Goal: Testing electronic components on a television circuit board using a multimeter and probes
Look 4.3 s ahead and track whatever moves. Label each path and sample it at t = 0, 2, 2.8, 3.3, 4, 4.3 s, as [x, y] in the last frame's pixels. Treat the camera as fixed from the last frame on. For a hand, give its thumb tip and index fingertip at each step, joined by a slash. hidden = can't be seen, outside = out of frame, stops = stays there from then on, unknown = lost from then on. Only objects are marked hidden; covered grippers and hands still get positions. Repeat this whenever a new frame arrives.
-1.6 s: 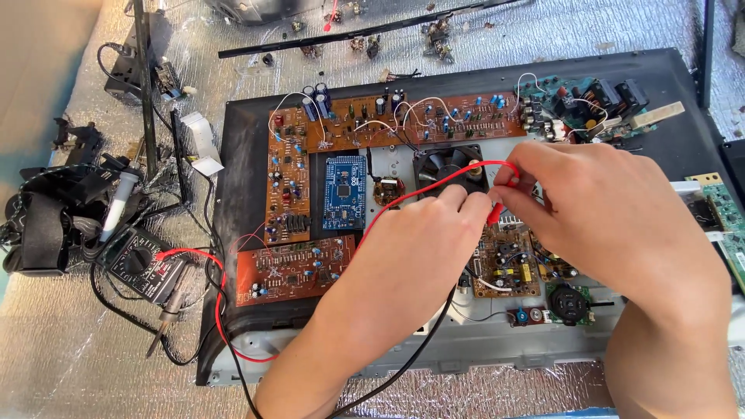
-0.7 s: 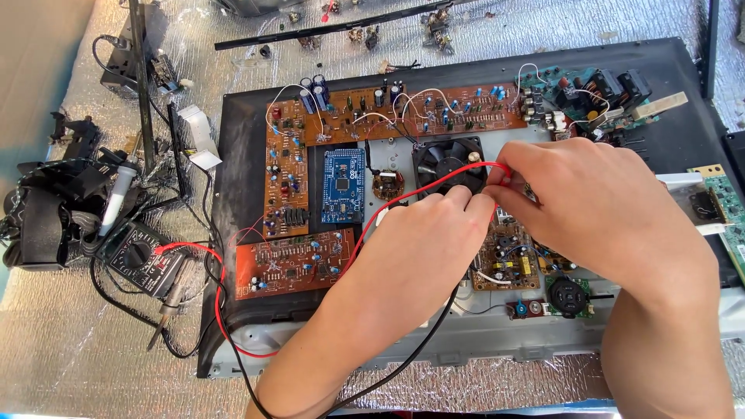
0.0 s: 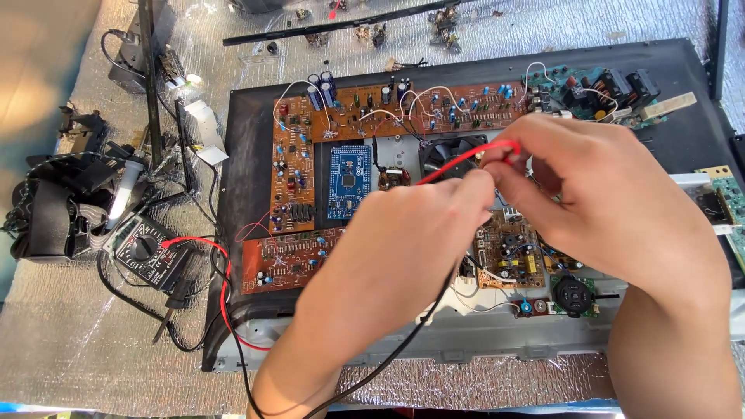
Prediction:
red multimeter probe: [512, 157] [528, 136] [522, 135] [505, 136] [503, 157] [481, 195]
black multimeter probe: hidden [502, 133] [495, 117] [426, 107] [464, 157] [467, 164]
left hand: [478, 217]/[470, 205] [399, 269]/[505, 311] [504, 135]/[490, 115] [439, 114]/[422, 100] [503, 176]/[513, 127] [510, 183]/[528, 146]
right hand: [507, 179]/[507, 168] [498, 161]/[503, 130] [503, 153]/[506, 146] [528, 140]/[510, 124] [498, 163]/[487, 168] [500, 192]/[487, 191]

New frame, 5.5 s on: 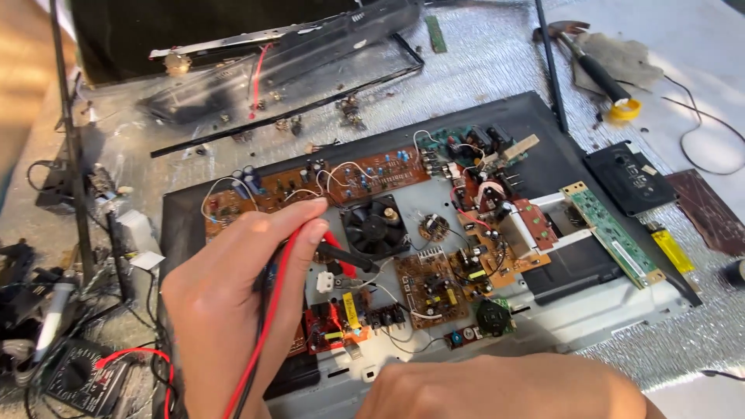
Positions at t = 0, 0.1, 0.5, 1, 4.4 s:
red multimeter probe: [338, 253] [341, 248] [343, 254] [341, 257] [318, 267]
black multimeter probe: [347, 257] [348, 253] [352, 257] [348, 261] [304, 266]
left hand: [317, 230]/[314, 207] [318, 225]/[318, 206] [319, 228]/[322, 206] [315, 233]/[318, 213] [296, 227]/[284, 210]

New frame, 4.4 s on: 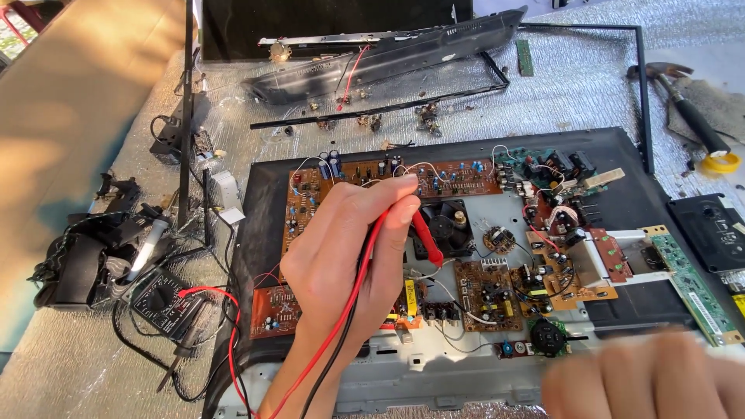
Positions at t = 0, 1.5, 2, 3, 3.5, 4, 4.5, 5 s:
red multimeter probe: [425, 236] [425, 238] [428, 239] [452, 262] [455, 271] [448, 268] [418, 236] [457, 197]
black multimeter probe: [413, 233] [414, 234] [414, 237] [436, 256] [439, 265] [430, 260] [437, 216] [442, 181]
left hand: [410, 199]/[406, 181] [418, 194]/[416, 174] [419, 197]/[422, 178] [429, 213]/[430, 198] [429, 220]/[435, 206] [424, 216]/[431, 201] [416, 203]/[419, 184] [445, 207]/[446, 170]
right hand: [718, 395]/outside [603, 403]/[572, 381] outside unknown

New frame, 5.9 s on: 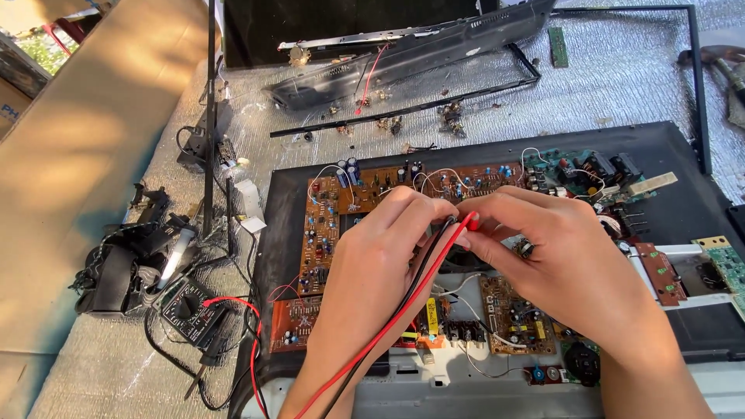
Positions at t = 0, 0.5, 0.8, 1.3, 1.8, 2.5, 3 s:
red multimeter probe: [471, 223] [487, 218] [481, 223] [506, 199] [495, 213] [490, 214] [486, 210]
black multimeter probe: [449, 223] [460, 225] [457, 220] [482, 194] [470, 209] [463, 210] [462, 203]
left hand: [458, 238]/[453, 219] [468, 231]/[468, 219] [466, 227]/[464, 214] [526, 307]/[463, 314] outside outside outside
right hand: [466, 244]/[463, 225] [487, 233]/[477, 208] [486, 239]/[477, 218] [494, 217]/[495, 191] [482, 225]/[480, 205] [480, 228]/[474, 206] [478, 224]/[475, 200]

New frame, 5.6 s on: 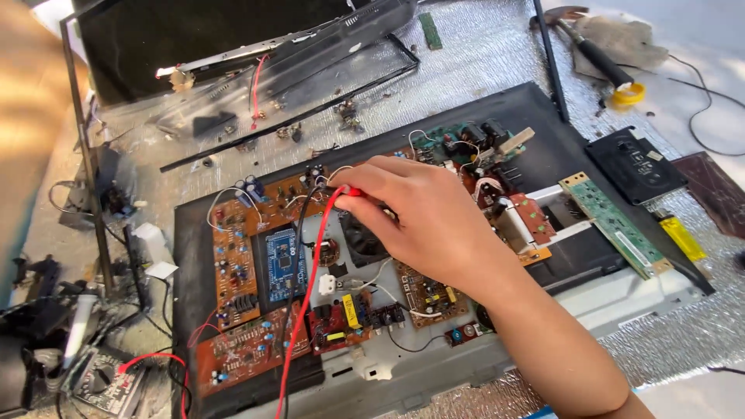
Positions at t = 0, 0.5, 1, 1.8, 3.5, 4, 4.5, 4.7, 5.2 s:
red multimeter probe: [352, 192] [339, 199] [333, 205] [340, 194] [323, 209] [314, 209] [310, 217] stops
black multimeter probe: [324, 186] [311, 198] [307, 204] [323, 186] [301, 210] [291, 208] [286, 217] stops
right hand: [347, 202]/[338, 182] [335, 208]/[327, 193] [329, 215]/[322, 200] [340, 201]/[338, 190] [324, 216]/[315, 203] [313, 219]/[303, 201] [309, 227]/[298, 208] [311, 226]/[295, 210] [314, 232]/[296, 216]

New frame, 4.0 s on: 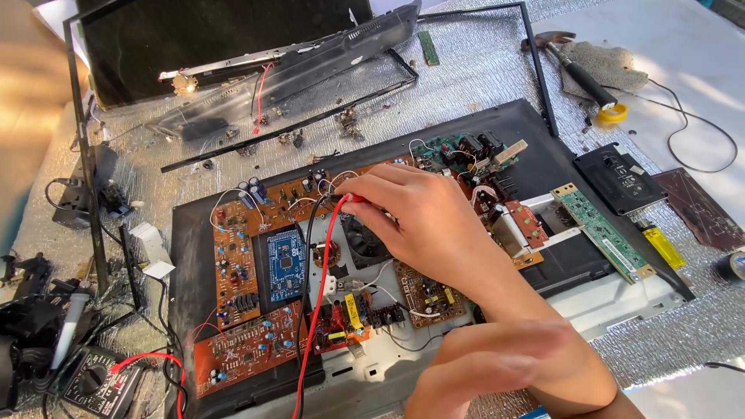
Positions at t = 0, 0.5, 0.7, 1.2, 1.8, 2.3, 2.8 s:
red multimeter probe: [353, 199] [347, 207] [348, 206] [350, 210] [369, 193] [361, 211] [356, 217]
black multimeter probe: [331, 197] [324, 205] [325, 206] [328, 209] [349, 189] [336, 215] [329, 224]
right hand: [351, 208]/[342, 190] [346, 216]/[337, 197] [348, 215]/[334, 198] [350, 221]/[334, 205] [366, 213]/[362, 191] [367, 230]/[357, 212] [359, 235]/[352, 222]

